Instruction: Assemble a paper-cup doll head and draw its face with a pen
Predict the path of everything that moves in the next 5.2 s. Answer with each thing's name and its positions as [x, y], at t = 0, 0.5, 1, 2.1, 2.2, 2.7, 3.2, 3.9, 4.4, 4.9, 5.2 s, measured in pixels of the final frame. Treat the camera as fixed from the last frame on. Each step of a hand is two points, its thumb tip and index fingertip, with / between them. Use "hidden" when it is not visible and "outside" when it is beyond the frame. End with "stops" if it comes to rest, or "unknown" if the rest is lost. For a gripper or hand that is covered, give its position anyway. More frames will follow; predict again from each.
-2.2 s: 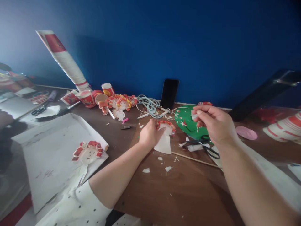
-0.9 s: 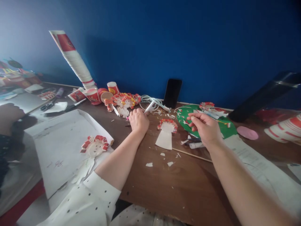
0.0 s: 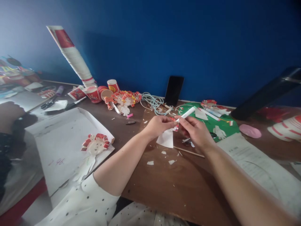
white marker with green end: [186, 114] [209, 116] [215, 121] [185, 120] stops
black-handled scissors: [193, 139] [193, 139] [193, 139] [193, 139] [193, 139] [204, 134] [219, 124] [218, 120] stops
black pen: hidden hidden hidden hidden hidden hidden [197, 134] [197, 134] [206, 118] [202, 134] [239, 125]
left hand: [178, 122]/[174, 124] [168, 119]/[169, 120] [170, 140]/[171, 141] [170, 137]/[172, 131] [170, 137]/[172, 131] [170, 138]/[171, 131] [170, 138]/[172, 132] [170, 139]/[171, 131] [172, 141]/[173, 138] [174, 147]/[174, 144] [180, 147]/[182, 141]
right hand: [180, 118]/[177, 121] [200, 115]/[199, 111] [207, 120]/[205, 113] unknown

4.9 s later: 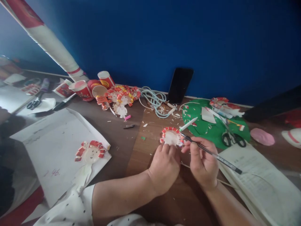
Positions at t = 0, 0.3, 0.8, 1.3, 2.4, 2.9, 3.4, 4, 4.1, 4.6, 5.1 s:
paper-cup doll head with red fringe: [171, 139] [171, 139] [171, 139] [171, 139] [171, 139] [171, 139] [174, 142] [176, 141] [177, 141] [176, 139] [172, 132]
black pen: [211, 153] [267, 158] [215, 169] [230, 179] [201, 178] [213, 186] [230, 192] [233, 197] [234, 198] [241, 204] [244, 206]
left hand: [176, 158]/[176, 153] [183, 161]/[186, 152] [169, 139]/[173, 130] [196, 190]/[204, 180] [197, 198]/[204, 189] [205, 218]/[204, 213] [168, 163]/[171, 150] [164, 159]/[170, 151] [164, 157]/[169, 150] [170, 158]/[171, 154] [167, 145]/[169, 141]
right hand: [191, 146]/[190, 140] [245, 138]/[243, 128] [206, 163]/[203, 157] [213, 167]/[213, 157] [191, 167]/[186, 161] [194, 170]/[191, 165] [211, 167]/[206, 161] [212, 169]/[207, 163] [212, 169]/[207, 163] [215, 171]/[209, 165] [217, 172]/[211, 167]

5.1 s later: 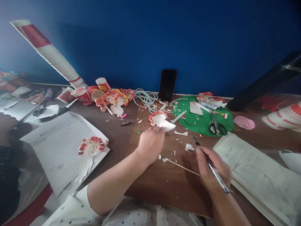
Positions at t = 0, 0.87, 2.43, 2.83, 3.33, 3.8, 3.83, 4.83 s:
paper-cup doll head with red fringe: [161, 122] [148, 118] [145, 142] [151, 158] [154, 158] [144, 148] [145, 150] [150, 163]
black-handled scissors: [215, 124] [215, 124] hidden [213, 116] [194, 125] [187, 126] [187, 126] [176, 139]
black pen: [211, 165] [155, 179] [170, 133] stops
small paper doll body cutout: [214, 128] [214, 128] hidden [203, 128] [184, 138] [169, 147] stops
left hand: [158, 135]/[161, 132] [140, 121]/[141, 121] [144, 128]/[142, 132] [156, 136]/[153, 142] [162, 138]/[160, 141] [149, 129]/[147, 132] [151, 130]/[149, 134] [160, 143]/[156, 147]
right hand: [198, 150]/[195, 147] [158, 173]/[142, 166] unknown

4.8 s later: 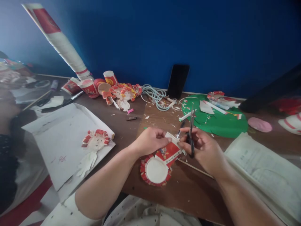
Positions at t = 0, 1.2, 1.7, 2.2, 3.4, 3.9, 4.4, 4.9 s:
paper-cup doll head with red fringe: [161, 161] [161, 169] [162, 170] [161, 159] [176, 110] [174, 114] [175, 114] [178, 114]
black-handled scissors: [191, 135] [189, 145] [190, 143] [191, 145] [211, 81] [201, 86] [202, 88] [202, 90]
left hand: [172, 139]/[167, 144] [176, 148]/[166, 154] [179, 151]/[167, 156] [172, 139]/[167, 146] [188, 93]/[184, 94] [183, 97]/[181, 98] [182, 94]/[178, 97] [181, 93]/[180, 97]
right hand: [178, 143]/[180, 131] [176, 150]/[177, 137] [176, 144]/[177, 133] [177, 146]/[179, 132] [190, 88]/[191, 87] [184, 94]/[188, 91] [188, 92]/[190, 91] [187, 93]/[190, 91]

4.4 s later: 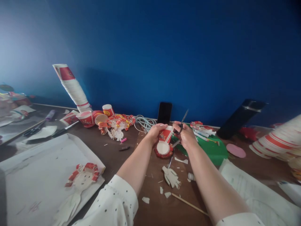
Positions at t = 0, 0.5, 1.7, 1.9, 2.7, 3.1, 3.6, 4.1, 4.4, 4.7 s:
paper-cup doll head with red fringe: [164, 143] [167, 143] [168, 144] [168, 144] [165, 126] [161, 124] [151, 141] [162, 142] [164, 147] [166, 147]
black-handled scissors: [181, 124] [181, 126] [179, 126] [179, 126] [197, 120] [172, 157] [173, 164] [201, 158] [197, 172] [193, 172]
left hand: [168, 126]/[165, 128] [168, 125]/[167, 128] [169, 124]/[167, 129] [169, 125]/[165, 129] [166, 115]/[165, 116] [160, 128]/[161, 127] [150, 150]/[153, 149] [156, 158]/[160, 157] [156, 161]/[158, 159] [156, 160]/[157, 160]
right hand: [173, 124]/[174, 122] [172, 125]/[175, 123] [171, 127]/[173, 123] [171, 128]/[172, 123] [187, 118]/[190, 115] [171, 159]/[166, 149] [177, 169]/[170, 164] [196, 165]/[189, 155] [194, 179]/[182, 166] [190, 182]/[178, 168]

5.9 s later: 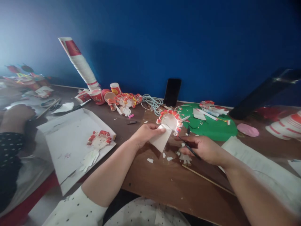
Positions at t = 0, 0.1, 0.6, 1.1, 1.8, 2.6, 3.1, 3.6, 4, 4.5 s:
paper-cup doll head with red fringe: [166, 129] [165, 130] [166, 130] [166, 132] [164, 131] [164, 132] [164, 131] [165, 118] [171, 111] [173, 114]
black-handled scissors: [187, 145] [186, 146] [185, 148] [184, 147] [186, 147] [185, 148] [184, 146] [185, 132] [187, 123] [187, 125]
left hand: [165, 129]/[162, 132] [166, 129]/[163, 131] [166, 131]/[164, 131] [165, 133]/[163, 134] [163, 133]/[160, 134] [163, 135]/[161, 136] [163, 134]/[161, 135] [168, 121]/[164, 122] [175, 113]/[171, 114] [175, 114]/[173, 115]
right hand: [181, 151]/[174, 139] [180, 152]/[173, 140] [178, 154]/[171, 144] [180, 152]/[172, 147] [179, 153]/[172, 148] [178, 152]/[172, 150] [177, 150]/[172, 147] [176, 134]/[172, 135] [181, 123]/[184, 129] [179, 124]/[177, 127]

